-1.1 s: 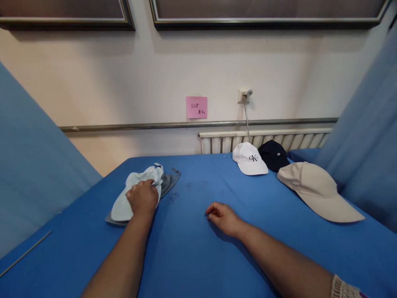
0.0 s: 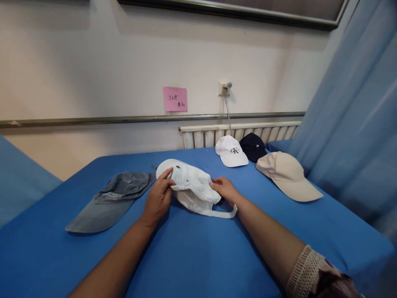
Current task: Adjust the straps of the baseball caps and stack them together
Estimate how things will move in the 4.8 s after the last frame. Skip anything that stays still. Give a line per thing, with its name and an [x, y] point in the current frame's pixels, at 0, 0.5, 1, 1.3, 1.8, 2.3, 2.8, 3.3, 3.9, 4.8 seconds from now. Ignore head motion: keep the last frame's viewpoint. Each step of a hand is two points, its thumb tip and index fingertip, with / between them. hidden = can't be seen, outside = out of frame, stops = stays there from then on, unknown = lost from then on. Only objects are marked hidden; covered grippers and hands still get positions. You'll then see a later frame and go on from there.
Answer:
pale blue baseball cap: [191, 186] [197, 188] [194, 186] [198, 184] [197, 179] [196, 181] [193, 182] [188, 182] stops
left hand: [171, 187]/[176, 181] [187, 193]/[181, 192] unknown

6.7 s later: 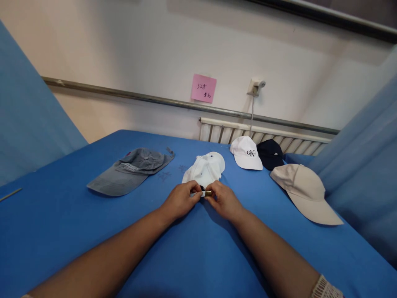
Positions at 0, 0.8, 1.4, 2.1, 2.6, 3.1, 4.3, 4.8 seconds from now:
right hand: [208, 198]/[206, 195] [207, 199]/[204, 195] [205, 197]/[203, 192] [207, 192]/[207, 189] [205, 195]/[204, 192] [204, 196]/[203, 193] [220, 187]/[216, 186] [207, 198]/[210, 200]

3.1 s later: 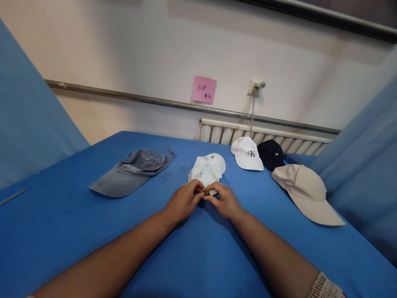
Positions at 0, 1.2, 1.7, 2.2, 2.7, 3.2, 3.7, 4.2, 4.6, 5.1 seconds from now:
right hand: [205, 197]/[205, 194] [221, 188]/[217, 187] [208, 198]/[211, 201] [211, 192]/[215, 196] [214, 189]/[215, 191] [217, 187]/[217, 189] [212, 190]/[214, 193] [214, 185]/[215, 191] [208, 187]/[209, 187] [209, 187]/[210, 187]

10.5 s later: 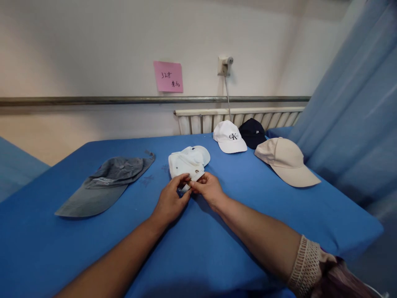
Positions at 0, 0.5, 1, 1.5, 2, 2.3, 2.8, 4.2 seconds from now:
left hand: [192, 189]/[189, 176] [189, 189]/[188, 178] [188, 189]/[192, 186] [188, 188]/[187, 180] [183, 185]/[182, 180] [183, 186]/[183, 181] [188, 189]/[187, 179] [186, 188]/[189, 178]
right hand: [187, 183]/[194, 179] [191, 180]/[195, 182] [194, 179]/[195, 181] [189, 183]/[192, 176] [193, 178]/[191, 180] [192, 182]/[191, 181] [188, 191]/[186, 186] [192, 184]/[194, 179]

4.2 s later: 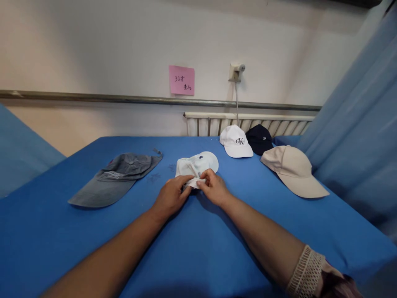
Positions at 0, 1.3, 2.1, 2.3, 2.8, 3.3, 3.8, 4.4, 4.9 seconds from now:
left hand: [191, 187]/[195, 178] [186, 186]/[188, 176] [190, 184]/[184, 185] [188, 180]/[183, 181] [186, 184]/[187, 189] [183, 185]/[180, 192] [190, 188]/[188, 180] [188, 190]/[189, 185] [188, 187]/[189, 185]
right hand: [198, 184]/[200, 179] [199, 185]/[194, 184] [200, 184]/[193, 184] [200, 184]/[192, 183] [199, 185]/[190, 183] stops

